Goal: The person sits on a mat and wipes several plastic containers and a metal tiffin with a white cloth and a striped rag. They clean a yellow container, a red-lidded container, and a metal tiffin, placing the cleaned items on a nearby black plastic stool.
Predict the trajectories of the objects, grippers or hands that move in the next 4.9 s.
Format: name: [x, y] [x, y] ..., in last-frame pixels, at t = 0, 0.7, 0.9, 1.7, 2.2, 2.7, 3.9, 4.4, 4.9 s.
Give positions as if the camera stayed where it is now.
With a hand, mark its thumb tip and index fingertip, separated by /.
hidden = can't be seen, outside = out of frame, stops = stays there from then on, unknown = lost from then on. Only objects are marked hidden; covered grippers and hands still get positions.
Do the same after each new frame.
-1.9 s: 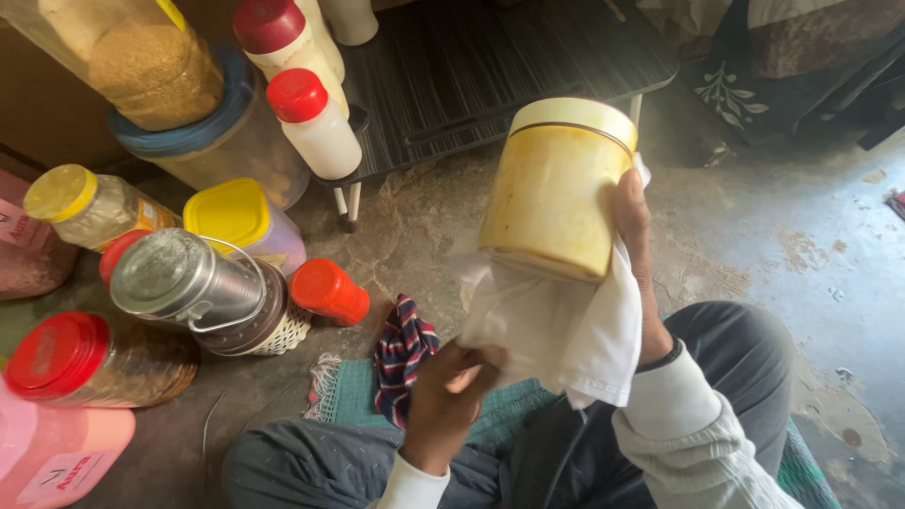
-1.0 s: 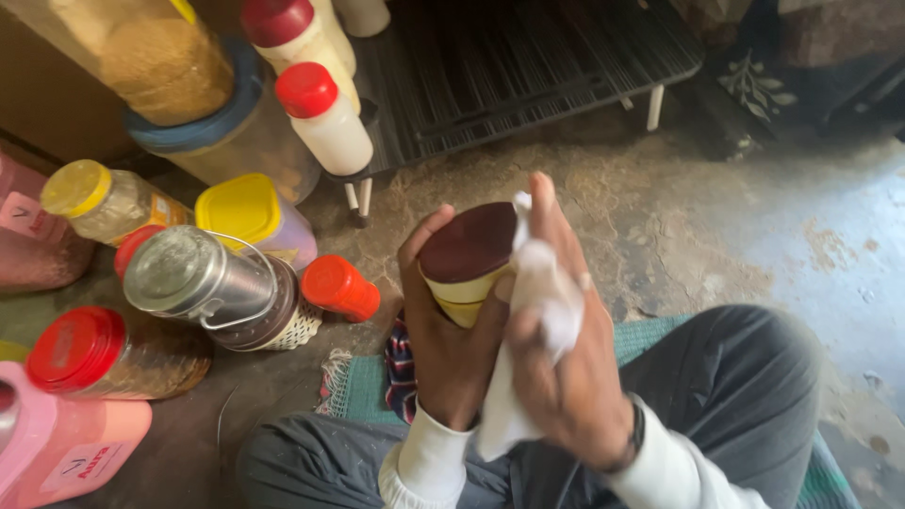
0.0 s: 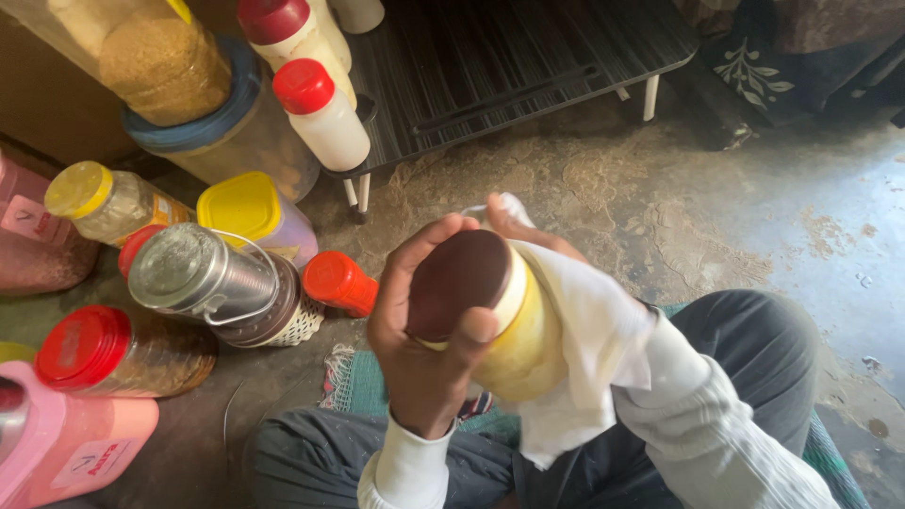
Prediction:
yellow jar with maroon lid: [492, 311] [466, 263] [471, 296] [633, 202] [708, 162] [617, 153] [558, 164] [542, 78] [500, 24]
white cloth: [583, 339] [545, 291] [524, 342] [680, 291] [641, 338] [646, 232] [575, 325] [593, 214] [549, 174]
left hand: [489, 319]/[447, 224] [468, 248]/[453, 207] [486, 269]/[461, 219] [651, 166]/[595, 135] [703, 179]/[627, 80] [666, 169]/[581, 86] [586, 184]/[498, 97] [585, 66]/[507, 26] [507, 61]/[455, 20]
right hand: [526, 210]/[491, 224] [481, 340]/[493, 262] [514, 279]/[506, 233] [730, 189]/[686, 159] [735, 208]/[696, 191] [700, 125]/[638, 100] [557, 260]/[564, 229] [563, 174]/[586, 94] [519, 133]/[530, 47]

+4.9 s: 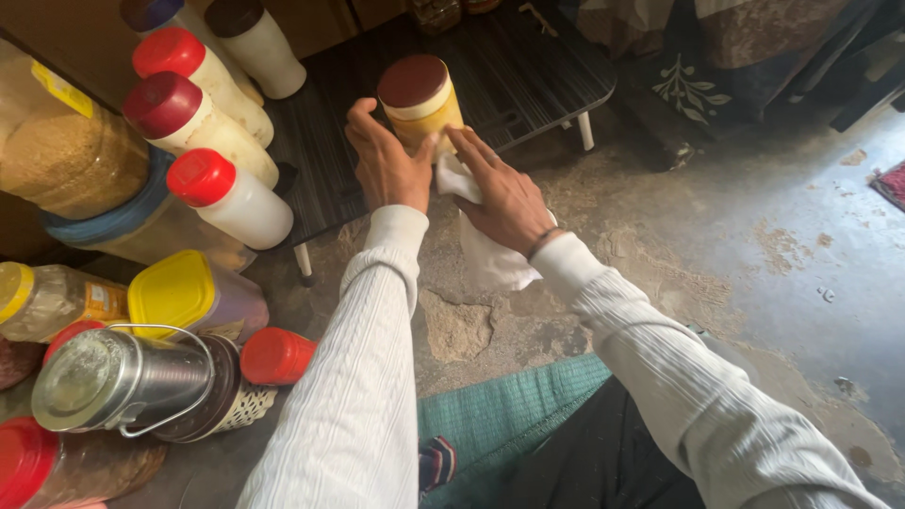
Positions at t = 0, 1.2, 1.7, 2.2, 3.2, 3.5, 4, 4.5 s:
yellow jar with maroon lid: [420, 105] [342, 50] [337, 49] [430, 23] [531, 4] [529, 2] outside outside
white cloth: [488, 240] [413, 180] [405, 171] [454, 154] [531, 104] [531, 101] [461, 152] [451, 155]
left hand: [433, 136]/[375, 104] [363, 126]/[325, 80] [365, 123]/[304, 70] [413, 113]/[394, 57] [468, 105]/[477, 42] [469, 104]/[471, 46] [434, 95]/[404, 56] [307, 60]/outside
right hand: [454, 202]/[452, 124] [367, 121]/[378, 65] [374, 106]/[383, 40] [447, 73]/[498, 7] [521, 32]/outside [520, 31]/outside [429, 85]/[445, 68] [437, 87]/[442, 71]

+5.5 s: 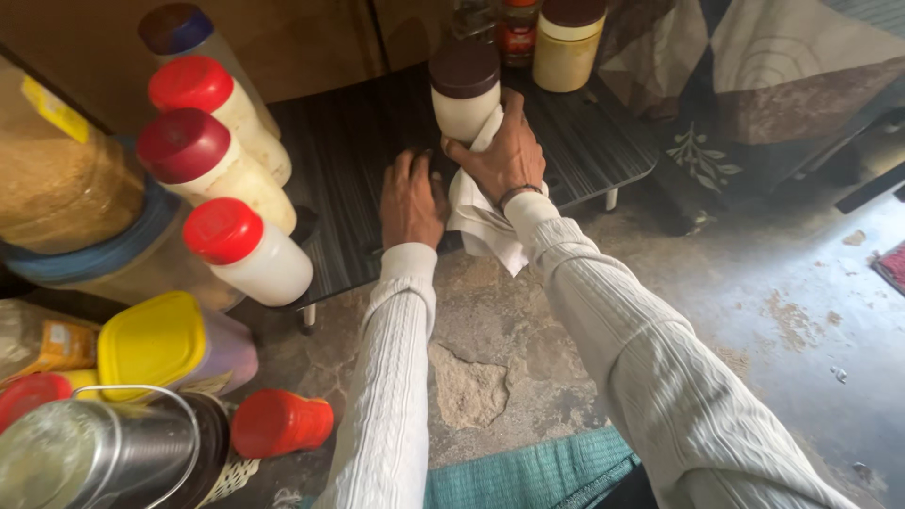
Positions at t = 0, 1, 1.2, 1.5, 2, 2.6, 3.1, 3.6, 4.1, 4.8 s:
white cloth: [484, 215] [578, 189] [563, 216] [529, 280] [414, 360] [567, 431] stops
white jar with dark brown lid: [465, 95] [602, 62] [592, 75] [592, 75] [592, 75] [592, 75] [592, 75] [592, 75] hidden hidden
small orange-red container: [303, 421] [303, 421] [303, 421] [303, 421] [303, 421] [291, 420] [402, 416] [459, 412] [469, 393] [464, 397]
orange-red screw lid: [264, 424] [264, 424] [264, 424] [264, 424] [264, 424] [256, 418] [350, 426] [421, 435] [450, 408] [438, 415]
left hand: [432, 174]/[424, 152] [431, 170]/[424, 155] [434, 172]/[423, 152] [490, 297]/[487, 272] [378, 429]/[405, 401] [277, 450]/[223, 411] [355, 508]/[278, 422] [472, 505]/[384, 411] [492, 465]/[431, 368] [465, 470]/[393, 388]
right hand: [444, 144]/[502, 90] [569, 129]/[642, 89] [563, 162]/[622, 116] [514, 239]/[541, 221] [401, 441]/[381, 395] outside/[416, 478] [358, 491]/[379, 405] [442, 473]/[458, 403] [450, 452]/[478, 384] [442, 459]/[468, 391]

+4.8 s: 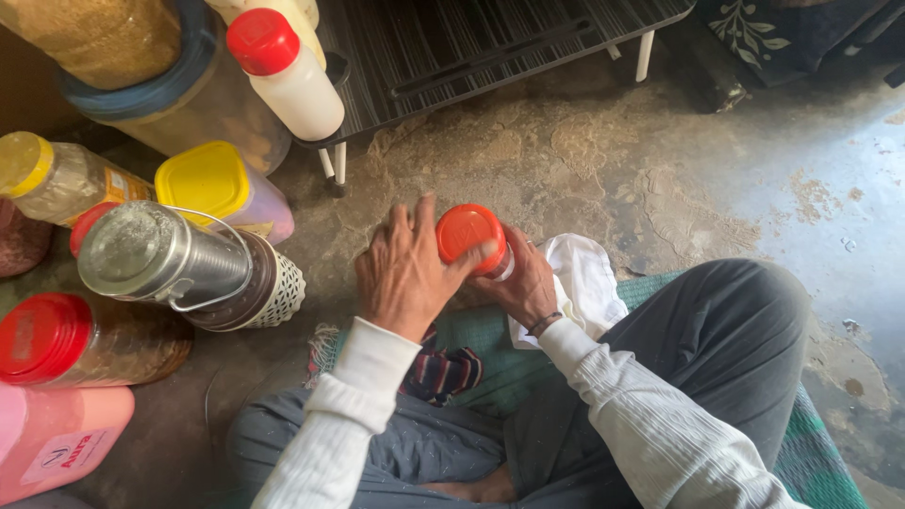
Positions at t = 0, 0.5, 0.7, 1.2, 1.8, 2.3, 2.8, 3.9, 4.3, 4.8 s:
small orange-red container: [489, 256] [484, 255] [485, 256] [497, 256] [501, 262] [496, 255] [514, 245] [515, 248] [507, 248] [434, 228]
orange-red screw lid: [470, 238] [452, 243] [451, 250] [416, 245] [481, 242] [480, 229] [505, 213] [508, 218] [494, 224] [394, 216]
left hand: [493, 262]/[432, 198] [474, 211]/[446, 220] [461, 214]/[443, 223] [351, 233]/[384, 217] [517, 264]/[483, 215] [489, 267]/[483, 191] [524, 247]/[486, 181] [526, 256]/[531, 177] [510, 263]/[501, 180] [416, 264]/[384, 186]
right hand: [470, 281]/[496, 225] [470, 283]/[491, 225] [468, 285]/[489, 226] [465, 273]/[495, 218] [469, 284]/[495, 220] [477, 276]/[504, 216] [493, 259]/[530, 206] [495, 264]/[527, 207] [486, 265]/[516, 205] [406, 277]/[406, 213]

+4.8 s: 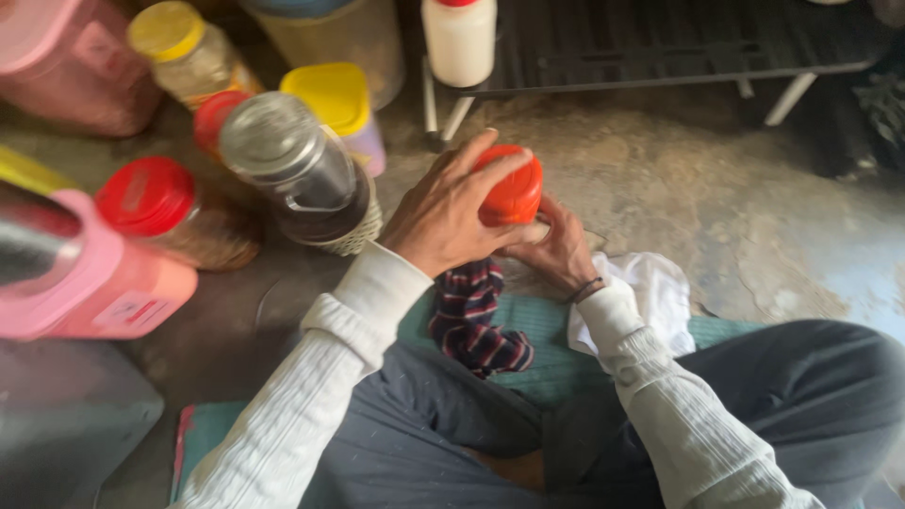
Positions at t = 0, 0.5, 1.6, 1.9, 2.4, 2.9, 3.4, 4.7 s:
small orange-red container: [515, 212] [436, 256] [440, 245] [413, 236] [395, 251] [390, 255] [342, 251] [415, 247]
orange-red screw lid: [506, 184] [402, 212] [386, 226] [359, 215] [314, 243] [317, 250] [302, 241] [393, 269]
dark striped rag: [474, 320] [474, 320] [474, 320] [474, 320] [474, 320] [474, 320] [465, 318] [424, 232]
left hand: [525, 233]/[522, 149] [422, 246]/[417, 166] [406, 248]/[394, 167] [379, 241]/[353, 157] [345, 301]/[311, 177] [332, 290]/[302, 194] [329, 268]/[277, 198] [418, 290]/[368, 244]
right hand: [497, 246]/[513, 186] [436, 273]/[431, 221] [437, 281]/[430, 216] [411, 276]/[404, 200] [398, 292]/[376, 213] [393, 296]/[378, 223] [423, 299]/[406, 217] [414, 248]/[406, 232]

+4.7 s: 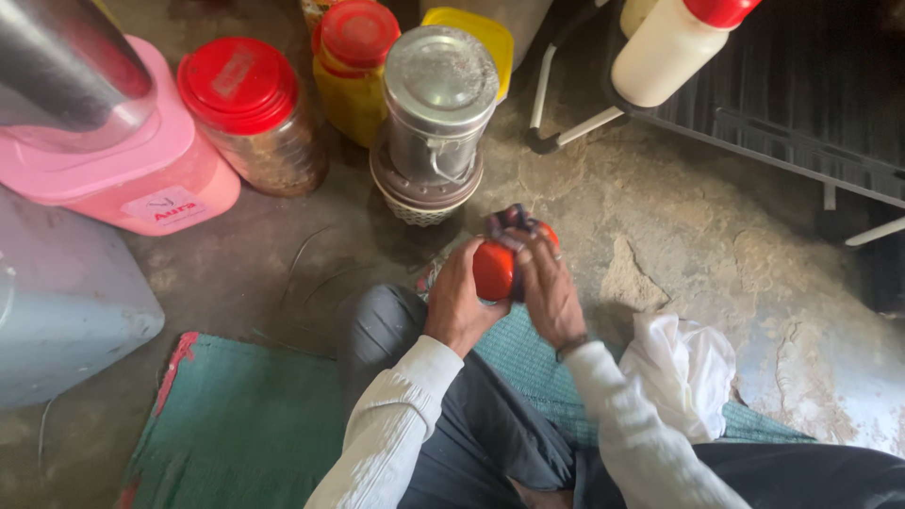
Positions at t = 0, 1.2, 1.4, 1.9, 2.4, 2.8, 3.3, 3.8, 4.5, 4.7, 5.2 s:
small orange-red container: [526, 256] [522, 256] [516, 250] [520, 253] [516, 253] [513, 250] [512, 249] [510, 258] [513, 258] [520, 254] [507, 261]
dark striped rag: [515, 236] [538, 234] [528, 233] [530, 249] [526, 254] [506, 256] [504, 252] [513, 253] [520, 248] [531, 252] [520, 246]
left hand: [510, 300]/[479, 236] [504, 298]/[482, 236] [507, 285]/[475, 223] [508, 288]/[479, 222] [515, 281]/[482, 220] [499, 291]/[465, 220] [508, 282]/[457, 219] [502, 288]/[473, 228] [516, 286]/[468, 215] [507, 291]/[478, 219] [512, 286]/[464, 223]
right hand: [524, 256]/[517, 236] [534, 240]/[529, 227] [539, 233]/[529, 213] [533, 225]/[528, 215] [536, 224]/[526, 210] [511, 260]/[494, 233] [492, 264]/[478, 244] [510, 254]/[497, 232] [531, 250]/[514, 217] [541, 229]/[525, 205] [499, 254]/[490, 231]

